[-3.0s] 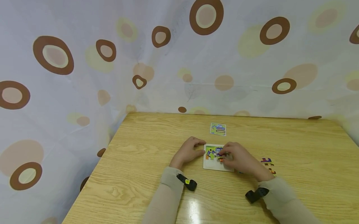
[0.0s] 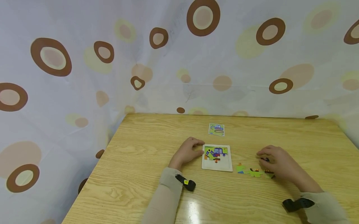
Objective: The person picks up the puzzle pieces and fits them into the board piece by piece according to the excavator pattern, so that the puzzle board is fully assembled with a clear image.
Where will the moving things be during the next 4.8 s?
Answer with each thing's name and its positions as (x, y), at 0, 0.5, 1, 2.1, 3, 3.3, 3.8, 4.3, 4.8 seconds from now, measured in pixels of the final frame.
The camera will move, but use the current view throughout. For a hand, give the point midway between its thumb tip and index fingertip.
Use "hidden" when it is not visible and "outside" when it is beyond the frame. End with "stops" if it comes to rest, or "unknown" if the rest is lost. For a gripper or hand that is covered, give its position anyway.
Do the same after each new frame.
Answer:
purple and black edge puzzle piece: (265, 160) (265, 160) (264, 161) (255, 156) (229, 157) (225, 156) stops
right hand: (258, 157) (264, 160) (265, 160) (256, 156) (232, 158) (227, 157) (226, 156) (225, 157) (230, 156)

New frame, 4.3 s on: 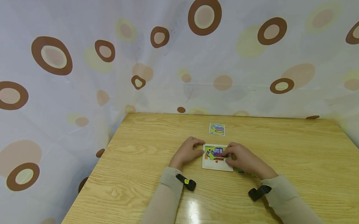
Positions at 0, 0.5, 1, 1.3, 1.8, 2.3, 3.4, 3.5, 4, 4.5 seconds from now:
green corner puzzle piece with blue patch: (241, 171) (241, 171) (241, 171) (241, 171) (242, 169) (241, 170) (227, 165) (225, 165) (217, 163) (211, 162)
right hand: (226, 157) (230, 155) (238, 159) (242, 162) (241, 167) (241, 168) (228, 164) (226, 163) (218, 162) (213, 161)

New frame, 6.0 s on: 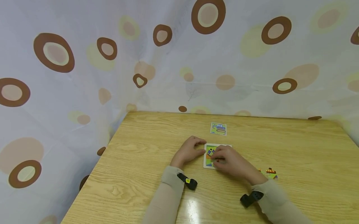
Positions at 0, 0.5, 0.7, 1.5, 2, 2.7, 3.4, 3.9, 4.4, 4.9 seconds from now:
green edge puzzle piece with track tip: (259, 171) (259, 171) (259, 171) (259, 171) (257, 173) (247, 166) (227, 162) (221, 162) (219, 162) (217, 163)
right hand: (215, 159) (228, 159) (232, 159) (251, 168) (256, 170) (246, 166) (227, 161) (221, 161) stops

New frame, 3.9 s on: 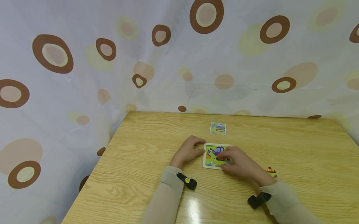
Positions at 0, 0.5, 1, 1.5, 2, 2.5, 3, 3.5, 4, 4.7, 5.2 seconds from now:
green corner puzzle piece with orange track: (271, 172) (271, 172) (271, 172) (271, 172) (271, 172) (271, 172) (271, 172) (271, 174) (269, 175) (266, 175) (244, 166)
right hand: (221, 161) (220, 161) (219, 162) (220, 161) (231, 157) (248, 160) (260, 166) (268, 171) (265, 172) (263, 172) (244, 165)

